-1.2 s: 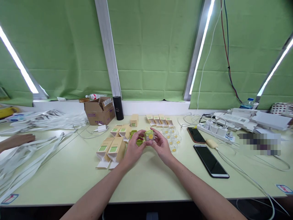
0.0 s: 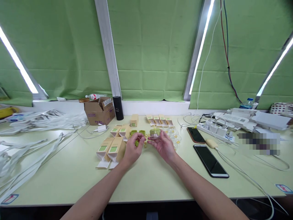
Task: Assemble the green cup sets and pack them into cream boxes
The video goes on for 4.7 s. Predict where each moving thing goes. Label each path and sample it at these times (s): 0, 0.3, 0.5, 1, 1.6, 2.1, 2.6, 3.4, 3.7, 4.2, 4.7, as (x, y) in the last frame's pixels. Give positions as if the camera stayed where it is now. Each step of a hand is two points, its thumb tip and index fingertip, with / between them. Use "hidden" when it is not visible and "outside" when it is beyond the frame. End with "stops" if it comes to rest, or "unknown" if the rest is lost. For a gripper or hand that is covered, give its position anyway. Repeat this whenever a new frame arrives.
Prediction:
clear cup with green lid and ring handle: (155, 134) (150, 135) (148, 137) (150, 147) (150, 151) (150, 150) (149, 150) (150, 154) stops
cream box with green label: (151, 120) (151, 120) (151, 120) (151, 120) (151, 120) (151, 120) (149, 119) (144, 128) (141, 128) (142, 132) (151, 148)
left hand: (144, 137)/(145, 139) (147, 138)/(145, 132) (149, 141)/(146, 133) (151, 152)/(153, 143) (151, 156)/(154, 148) (152, 156)/(154, 147) (152, 149)/(153, 146) (136, 128)/(139, 128) (138, 130)/(138, 127) (146, 140)/(141, 128) (141, 143)/(147, 141)
right hand: (160, 131)/(158, 131) (152, 140)/(157, 130) (148, 143)/(156, 130) (164, 134)/(165, 128) (160, 130)/(155, 129) (156, 130)/(153, 129) (151, 126)/(152, 127) (153, 149)/(148, 150) (152, 153)/(144, 153) (158, 142)/(157, 133) (158, 145)/(154, 136)

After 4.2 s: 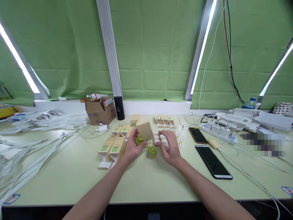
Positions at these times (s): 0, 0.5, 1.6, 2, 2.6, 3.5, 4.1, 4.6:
cream box with green label: (145, 132) (155, 149) (154, 133) (153, 135) (153, 139) (154, 138) (155, 137) (153, 136)
left hand: (148, 140)/(143, 128) (143, 143)/(149, 141) (150, 141)/(143, 130) (149, 140)/(144, 130) (150, 141)/(150, 133) (152, 141)/(152, 134) (154, 147)/(152, 130) (149, 141)/(149, 132)

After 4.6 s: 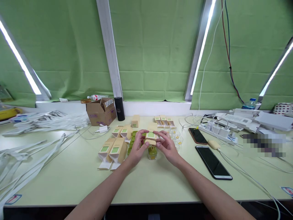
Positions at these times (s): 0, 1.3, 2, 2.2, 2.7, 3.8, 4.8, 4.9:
clear cup with green lid and ring handle: (152, 153) (152, 153) (152, 153) (152, 153) (152, 153) (152, 153) (161, 140) (162, 139)
cream box with green label: (152, 137) (152, 135) (152, 135) (152, 135) (153, 126) (141, 131) (150, 141) (152, 143)
left hand: (149, 142)/(149, 133) (151, 142)/(149, 134) (151, 142)/(149, 137) (151, 142)/(149, 137) (150, 142)/(148, 133) (140, 134)/(138, 128) (149, 146)/(149, 137) (150, 149)/(151, 139)
right hand: (157, 143)/(154, 133) (156, 143)/(155, 134) (157, 141)/(154, 135) (157, 141)/(154, 134) (157, 143)/(159, 126) (154, 156)/(150, 146) (164, 141)/(162, 137) (165, 140)/(163, 136)

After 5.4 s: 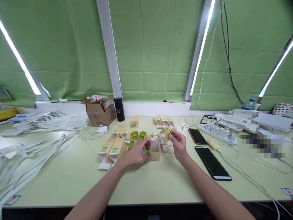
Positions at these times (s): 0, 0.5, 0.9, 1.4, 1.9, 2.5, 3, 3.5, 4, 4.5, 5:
clear cup with green lid and ring handle: (165, 135) (164, 135) (158, 137) (158, 138) (156, 142) (153, 149) stops
left hand: (151, 158)/(151, 146) (151, 147)/(154, 144) (152, 146)/(152, 141) (149, 145)/(151, 140) (144, 148)/(150, 137) (144, 148)/(150, 137) (145, 147)/(150, 137) (145, 147)/(151, 137) (147, 145)/(151, 137) (147, 145)/(150, 137) (149, 147)/(148, 141)
right hand: (169, 135)/(167, 132) (169, 135)/(166, 131) (162, 139)/(161, 133) (159, 140)/(158, 134) (157, 145)/(156, 137) (153, 151)/(153, 148) (154, 148)/(154, 150) (153, 149)/(152, 151) (158, 143)/(156, 144) (160, 144)/(159, 138) (157, 145)/(158, 138)

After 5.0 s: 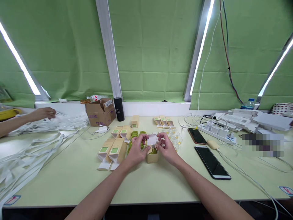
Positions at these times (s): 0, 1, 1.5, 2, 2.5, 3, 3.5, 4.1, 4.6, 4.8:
left hand: (149, 147)/(148, 140) (148, 148)/(149, 147) (147, 147)/(148, 147) (148, 150)/(149, 152) (148, 152)/(147, 154) (148, 149)/(148, 152) (142, 147)/(145, 150) stops
right hand: (157, 145)/(157, 138) (156, 149)/(155, 143) (157, 150)/(157, 150) (158, 151)/(158, 152) (159, 153)/(158, 154) (159, 156)/(159, 156) (163, 149)/(156, 141) (162, 150)/(155, 141) (164, 147)/(157, 139) (162, 147)/(157, 140)

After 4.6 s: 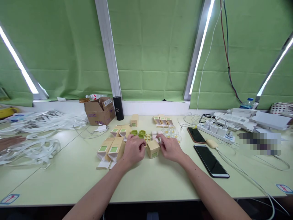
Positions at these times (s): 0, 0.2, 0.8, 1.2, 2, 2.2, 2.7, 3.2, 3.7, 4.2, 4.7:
cream box with green label: (153, 149) (152, 149) (153, 148) (153, 149) (142, 123) (142, 123) (141, 122) (141, 119) stops
left hand: (142, 146)/(145, 148) (142, 146)/(146, 148) (155, 153)/(155, 139) (151, 150)/(157, 140) (140, 125)/(145, 119) (140, 126)/(145, 120) (147, 131)/(147, 127) (148, 127)/(146, 121) (149, 125)/(146, 119) (145, 120)/(146, 115) (130, 150)/(131, 150)
right hand: (163, 146)/(157, 139) (162, 146)/(157, 139) (163, 144)/(160, 141) (164, 141)/(161, 137) (158, 146)/(156, 143) (158, 146)/(155, 144) (157, 147)/(154, 145) (157, 147)/(154, 145) (157, 147)/(154, 145) (157, 150)/(154, 150) (155, 154)/(153, 156)

